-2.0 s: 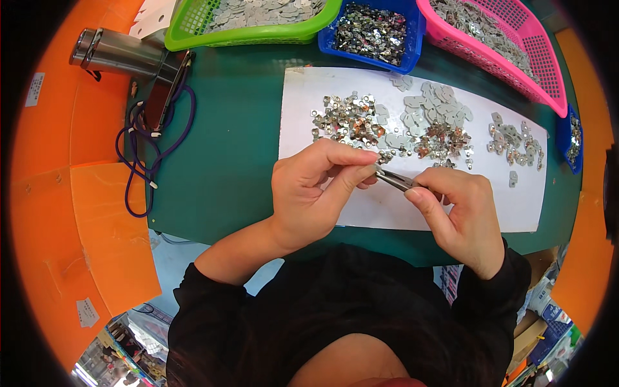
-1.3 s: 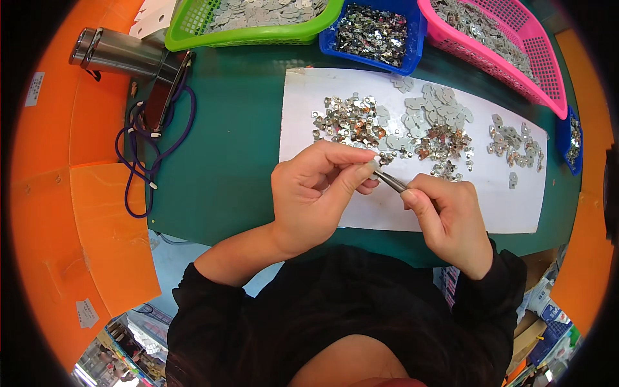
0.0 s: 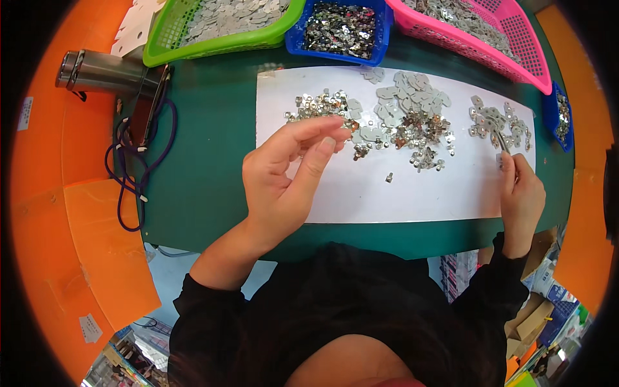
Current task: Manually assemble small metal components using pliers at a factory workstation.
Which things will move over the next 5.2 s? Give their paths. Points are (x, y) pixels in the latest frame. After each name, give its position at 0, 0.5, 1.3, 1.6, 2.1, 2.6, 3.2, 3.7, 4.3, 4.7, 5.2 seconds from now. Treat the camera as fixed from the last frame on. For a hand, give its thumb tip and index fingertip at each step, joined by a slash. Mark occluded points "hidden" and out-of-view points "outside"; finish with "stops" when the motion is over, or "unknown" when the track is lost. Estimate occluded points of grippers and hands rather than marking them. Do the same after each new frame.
yellow-handled needle-nose pliers: (506, 152) (415, 148) (385, 161) (440, 136) (413, 150) (424, 146) (402, 152) (404, 160) (402, 171) (403, 180) (406, 182)
small gray plate: hidden hidden (356, 155) (308, 128) (333, 138) (366, 177) (373, 187) (368, 180) (365, 181) (364, 183) (362, 186)
small shiny metal clip: hidden hidden hidden hidden hidden (386, 157) (373, 171) (369, 172) (364, 175) (366, 177) (368, 180)
left hand: (328, 143)/(335, 117) (323, 138)/(327, 120) (340, 155)/(345, 138) (291, 120)/(301, 113) (324, 138)/(328, 123) (360, 182)/(354, 166) (359, 188)/(360, 182) (354, 184)/(354, 181) (353, 181)/(355, 178) (351, 180)/(358, 168) (353, 183)/(359, 170)
right hand: (509, 154)/(512, 167) (415, 152)/(406, 128) (368, 163)/(368, 152) (424, 134)/(426, 129) (415, 155)/(415, 136) (392, 155)/(398, 153) (379, 157)/(390, 156) (377, 164)/(389, 161) (385, 172)/(393, 160) (391, 189)/(389, 167) (375, 188)/(383, 170)

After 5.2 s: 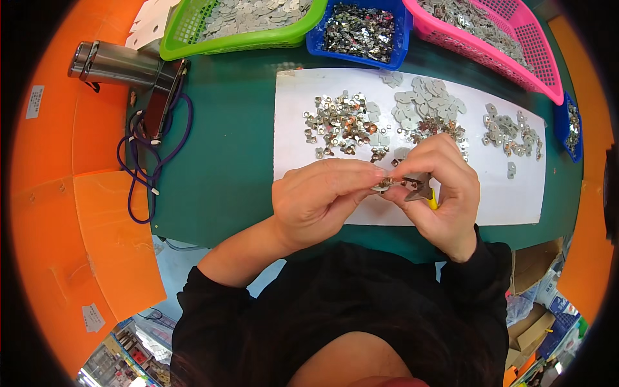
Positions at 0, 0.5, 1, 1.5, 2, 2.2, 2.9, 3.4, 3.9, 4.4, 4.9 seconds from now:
yellow-handled needle-nose pliers: (422, 187) (437, 181) (417, 185) (422, 188) (406, 199) (410, 209) (408, 200) (416, 200) (410, 194) (419, 215) (405, 221)
small gray plate: (379, 189) (372, 178) (369, 180) (363, 177) (368, 186) (369, 196) (370, 180) (381, 203) (375, 193) (376, 222) (353, 147)
small shiny metal clip: (385, 183) (374, 172) (369, 175) (365, 175) (368, 177) (369, 177) (374, 180) (384, 198) (377, 191) hidden hidden
left hand: (371, 185)/(377, 172) (364, 176)/(374, 159) (355, 172)/(364, 165) (351, 171)/(357, 171) (363, 178)/(364, 179) (363, 186)/(364, 184) (361, 171)/(359, 178) (373, 192)/(373, 196) (370, 184)/(368, 194) (372, 207)/(368, 210) (339, 141)/(347, 142)
right hand: (391, 191)/(401, 174) (416, 190)/(429, 165) (402, 196)/(416, 170) (410, 200)/(418, 187) (410, 195)/(415, 228) (408, 195)/(414, 233) (415, 200)/(424, 206) (427, 204)/(444, 203) (419, 198)/(438, 202) (420, 223)/(435, 208) (412, 223)/(405, 197)

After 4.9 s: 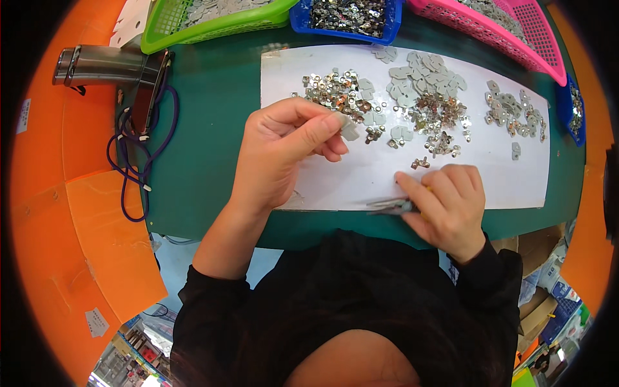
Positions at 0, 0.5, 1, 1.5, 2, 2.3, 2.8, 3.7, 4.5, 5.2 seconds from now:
yellow-handled needle-nose pliers: (406, 205) (439, 221) (448, 156) (441, 160) (422, 181) (422, 186) (428, 171) (448, 170) (435, 164) (444, 167)
small gray plate: (346, 127) (359, 133) (393, 162) (389, 153) (380, 152) (382, 157) (367, 148) hidden (388, 168) (380, 165)
small shiny metal clip: hidden hidden (394, 146) (395, 144) (383, 143) (382, 147) (369, 142) hidden (390, 165) (383, 158)
left hand: (330, 121)/(340, 122) (342, 123)/(353, 116) (367, 151)/(381, 149) (365, 145)/(379, 149) (358, 147)/(364, 135) (361, 153)/(365, 134) (359, 156)/(350, 130) unknown
right hand: (413, 206)/(405, 180) (427, 197)/(429, 196) (398, 144)/(403, 141) (397, 142)/(406, 146) (391, 171)/(388, 143) (384, 167)/(389, 141) (396, 172)/(391, 132) (436, 177)/(434, 141) (394, 170)/(402, 160) (458, 165)/(445, 137)

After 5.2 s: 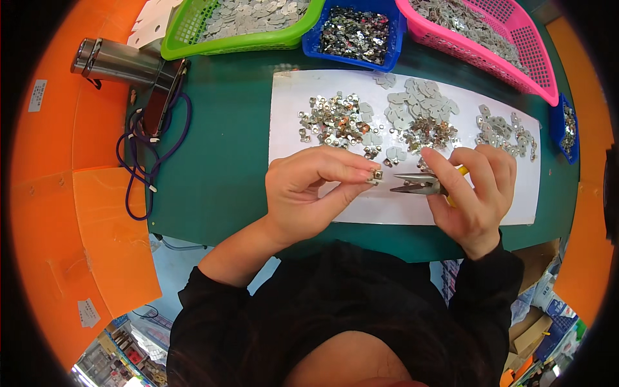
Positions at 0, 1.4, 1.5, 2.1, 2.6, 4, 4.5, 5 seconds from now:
yellow-handled needle-nose pliers: (433, 184) (430, 192) (427, 197) (414, 194) (409, 203) (410, 200) (408, 188) (403, 192)
small gray plate: (374, 180) (372, 175) (373, 177) (375, 183) (373, 197) (370, 175) (363, 169) (361, 173)
small shiny metal clip: (377, 174) (373, 174) (374, 176) (376, 182) (376, 197) (378, 182) (370, 176) (369, 177)
left hand: (360, 185)/(361, 180) (353, 177)/(357, 169) (352, 177)/(356, 168) (364, 185)/(366, 178) (361, 199)/(368, 187) (366, 177)/(366, 177) (359, 171)/(360, 174) (362, 177)/(358, 177)
right hand: (446, 182)/(434, 156) (426, 190)/(425, 181) (423, 198)/(422, 201) (417, 191)/(420, 221) (414, 208)/(419, 215) (413, 202)/(422, 206) (408, 182)/(410, 219) (404, 183)/(407, 223)

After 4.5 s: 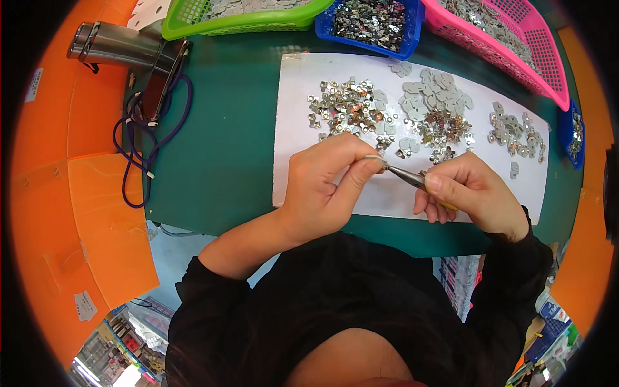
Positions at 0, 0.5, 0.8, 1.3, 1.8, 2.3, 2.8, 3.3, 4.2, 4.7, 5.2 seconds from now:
yellow-handled needle-nose pliers: (422, 182) (416, 186) (410, 188) (429, 179) (429, 179) (427, 185) (423, 189) (427, 182) (428, 178) (463, 158) (444, 151)
small gray plate: (376, 160) (373, 164) (370, 170) (380, 159) (389, 167) (391, 169) (389, 173) (390, 169) (384, 160) (387, 163) (403, 165)
small shiny metal clip: (383, 167) (381, 168) (377, 174) (387, 168) (394, 175) (395, 179) (392, 183) (393, 177) (387, 169) (393, 156) (406, 167)
left hand: (373, 161)/(372, 164) (374, 167)/(370, 168) (368, 169)/(367, 173) (375, 160)/(377, 169) (385, 167)/(380, 180) (384, 174)/(381, 182) (381, 176)/(374, 186) (385, 172)/(378, 183) (379, 164)/(378, 174) (375, 160)/(387, 147) (378, 172)/(401, 144)
right hand: (423, 176)/(421, 213) (419, 177)/(417, 218) (413, 193)/(423, 210) (430, 189)/(436, 195) (434, 184)/(445, 196) (430, 188)/(442, 201) (425, 192)/(437, 207) (427, 186)/(443, 194) (425, 189)/(441, 185) (441, 172)/(454, 152) (415, 161)/(413, 160)

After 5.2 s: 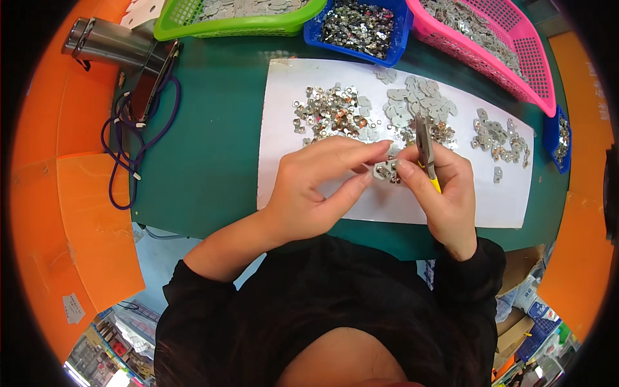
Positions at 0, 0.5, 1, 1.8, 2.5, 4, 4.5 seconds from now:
yellow-handled needle-nose pliers: (427, 157) (424, 171) (474, 165) (419, 187) (505, 157) (426, 152) (424, 184)
small gray plate: (386, 170) (372, 158) (433, 162) (376, 173) hidden hidden hidden
small shiny metal clip: (389, 172) (374, 161) (434, 161) (379, 178) hidden hidden hidden
small gray plate: hidden hidden hidden hidden hidden (393, 151) (353, 147)
left hand: (361, 177)/(384, 150) (360, 164)/(372, 143) (359, 173)/(368, 141) (367, 185)/(381, 153) (353, 155)/(367, 137) (365, 166)/(367, 139) (343, 143)/(345, 132)
right hand: (398, 167)/(396, 166) (391, 171)/(394, 155) (432, 168)/(435, 161) (385, 187)/(389, 172) (494, 152)/(500, 151) (395, 163)/(406, 148) (425, 187)/(416, 167)

